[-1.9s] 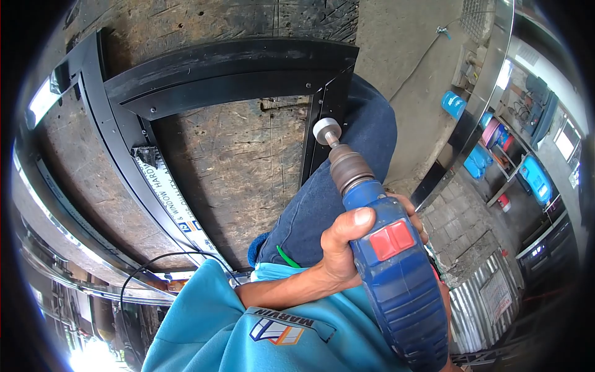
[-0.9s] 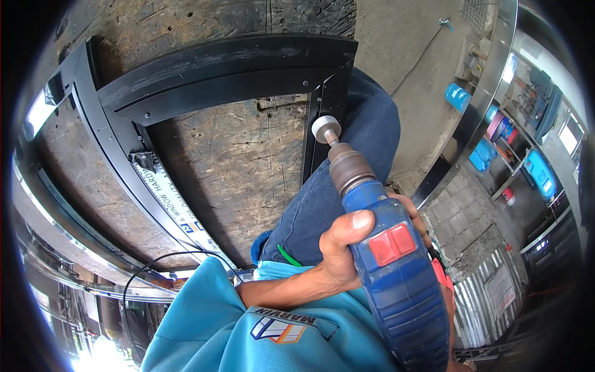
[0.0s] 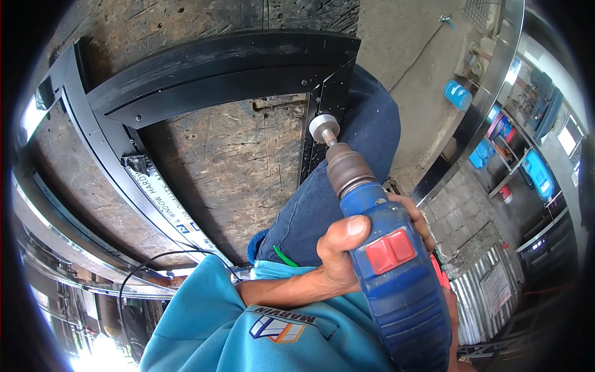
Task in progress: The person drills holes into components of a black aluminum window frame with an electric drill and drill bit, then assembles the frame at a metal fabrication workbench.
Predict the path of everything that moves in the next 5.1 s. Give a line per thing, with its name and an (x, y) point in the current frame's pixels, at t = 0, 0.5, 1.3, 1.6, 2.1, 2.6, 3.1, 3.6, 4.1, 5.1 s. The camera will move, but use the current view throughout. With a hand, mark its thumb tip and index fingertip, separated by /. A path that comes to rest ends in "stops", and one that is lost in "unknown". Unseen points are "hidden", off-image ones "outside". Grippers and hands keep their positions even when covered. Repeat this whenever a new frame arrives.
blue electric drill with hole saw: (384, 251) (384, 250) (386, 248) (385, 247) (382, 248) (378, 246) (382, 247) (399, 242) (398, 243) (394, 245)
left hand: (344, 225)/(413, 208) (348, 226)/(414, 205) (331, 223)/(411, 207) (334, 223)/(412, 205) (345, 223)/(415, 207) (346, 225)/(415, 206) (346, 224)/(415, 204) (359, 218)/(417, 204) (364, 226)/(416, 206) (361, 225)/(416, 205)
right hand: (395, 334)/(417, 282) (397, 355)/(427, 292) (402, 344)/(433, 281) (404, 348)/(439, 282) (392, 345)/(422, 282) (437, 289)/(413, 277) (438, 284)/(422, 267) (434, 290)/(429, 259) (418, 314)/(424, 266) (421, 329)/(413, 290)

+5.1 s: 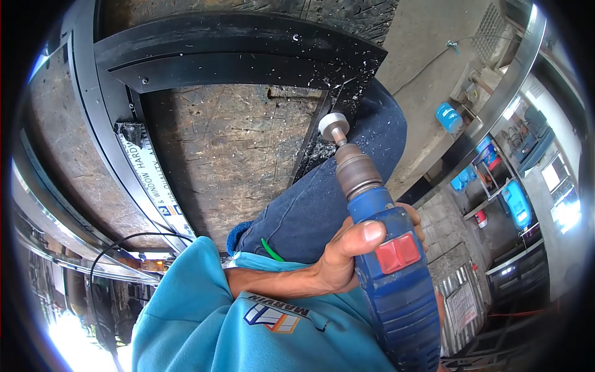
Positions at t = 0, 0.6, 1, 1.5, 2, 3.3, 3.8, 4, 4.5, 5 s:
left hand: (372, 227)/(414, 214) (369, 227)/(413, 214) (367, 227)/(413, 212) (370, 227)/(414, 213) (369, 226)/(415, 212) (345, 224)/(413, 216) (342, 225)/(414, 216) (339, 224)/(412, 216) (336, 218)/(412, 213) (342, 214)/(409, 210)
right hand: (408, 332)/(397, 295) (436, 285)/(402, 278) (440, 280)/(406, 274) (439, 287)/(405, 279) (439, 290)/(410, 281) (412, 311)/(387, 301) (401, 343)/(412, 296) (412, 331)/(402, 304) (394, 346)/(420, 292) (387, 353)/(416, 286)

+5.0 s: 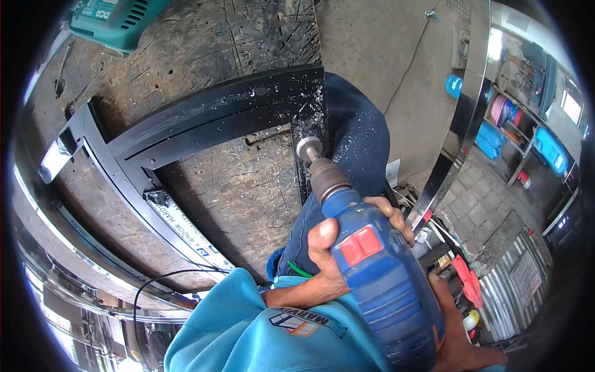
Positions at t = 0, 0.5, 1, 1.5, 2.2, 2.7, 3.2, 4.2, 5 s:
blue electric drill with hole saw: (366, 247) (371, 250) (367, 264) (379, 263) (435, 330) (450, 294) (471, 284) (502, 255) (262, 43)
left hand: (311, 225)/(384, 206) (318, 223)/(385, 209) (316, 213)/(386, 212) (329, 234)/(389, 217) (444, 350)/(454, 322) (467, 307)/(463, 290) (488, 300)/(481, 286) (232, 222)/(217, 201) (172, 205)/(146, 218)
right hand: (395, 352)/(425, 279) (397, 346)/(438, 284) (392, 341)/(437, 297) (403, 335)/(443, 291) (403, 356)/(428, 316) (432, 316)/(433, 280) (456, 298)/(452, 268) (486, 287)/(484, 248) (329, 69)/outside

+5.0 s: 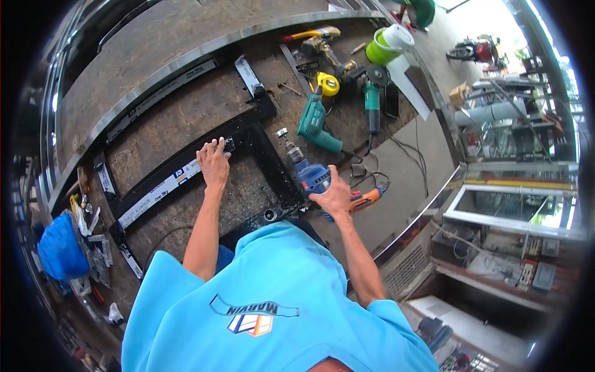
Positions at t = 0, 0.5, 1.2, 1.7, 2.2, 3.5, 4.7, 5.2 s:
thin metal drill bit: (290, 89) (290, 89) (273, 89) (268, 209) (269, 211) (271, 208) (288, 189) (273, 168)
small round aluminum cutout disc: (271, 215) (271, 215) (271, 215) (271, 215) (271, 215) (269, 214) (283, 195) (233, 234)
left hand: (227, 155)/(221, 138) (228, 156)/(218, 141) (256, 238)/(247, 237) (262, 231)/(251, 228) unknown
right hand: (314, 195)/(332, 167) (322, 170)/(333, 146) (282, 89)/(280, 87) (272, 201)/(265, 203) (275, 201)/(268, 204) (274, 201)/(269, 200) (297, 185)/(292, 183) (284, 164)/(278, 158)

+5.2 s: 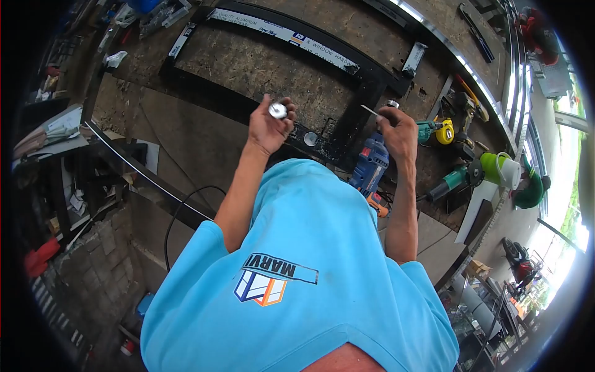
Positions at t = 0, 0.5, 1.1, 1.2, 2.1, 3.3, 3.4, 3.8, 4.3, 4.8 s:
blue electric drill with hole saw: (372, 162) (372, 162) (374, 154) (374, 155) (379, 147) (91, 60) (95, 59) (165, 40) (157, 40) (170, 42)
small round aluminum cutout disc: (277, 111) (236, 71) (240, 71) (235, 63) hidden hidden hidden hidden hidden hidden
left hand: (267, 98)/(288, 102) (169, 33)/(164, 30) (239, 81)/(244, 73) (238, 69)/(241, 62) (171, 105)/(162, 100) (108, 88)/(132, 83) (95, 83)/(126, 60) (147, 48)/(160, 40) (140, 48)/(158, 37) (148, 53)/(159, 43)
right hand: (381, 118)/(381, 111) (380, 147)/(401, 148) (352, 159)/(394, 158) (354, 162)/(393, 158) (362, 156)/(391, 143) (74, 61)/(108, 44) (79, 56)/(111, 45) (164, 10)/(189, 27) (161, 21)/(180, 10) (174, 10)/(187, 10)

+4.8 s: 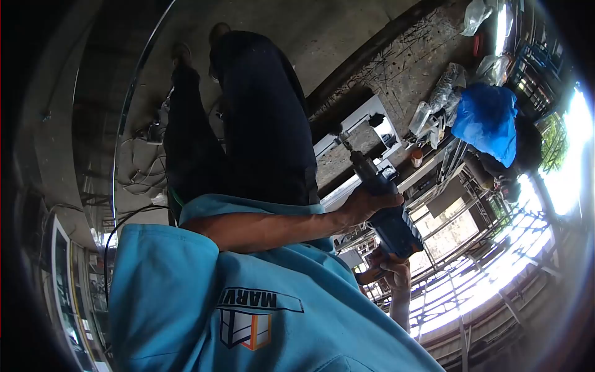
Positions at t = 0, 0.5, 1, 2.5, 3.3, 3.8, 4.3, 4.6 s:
blue electric drill with hole saw: (383, 203) (401, 282) (429, 207) (388, 206) (374, 205) (374, 208) (382, 208) (386, 214)
left hand: (400, 200)/(397, 196) (291, 178)/(282, 176) (413, 180)/(429, 191) (403, 203)/(402, 198) (394, 205)/(388, 203) (395, 209)/(386, 202) (396, 197)/(392, 197) (387, 170)/(394, 187)
right hand: (383, 266)/(380, 248) (412, 323)/(420, 295) (431, 260)/(437, 243) (387, 267)/(397, 242) (392, 256)/(402, 234) (391, 263)/(402, 238) (389, 273)/(400, 246) (383, 288)/(399, 257)

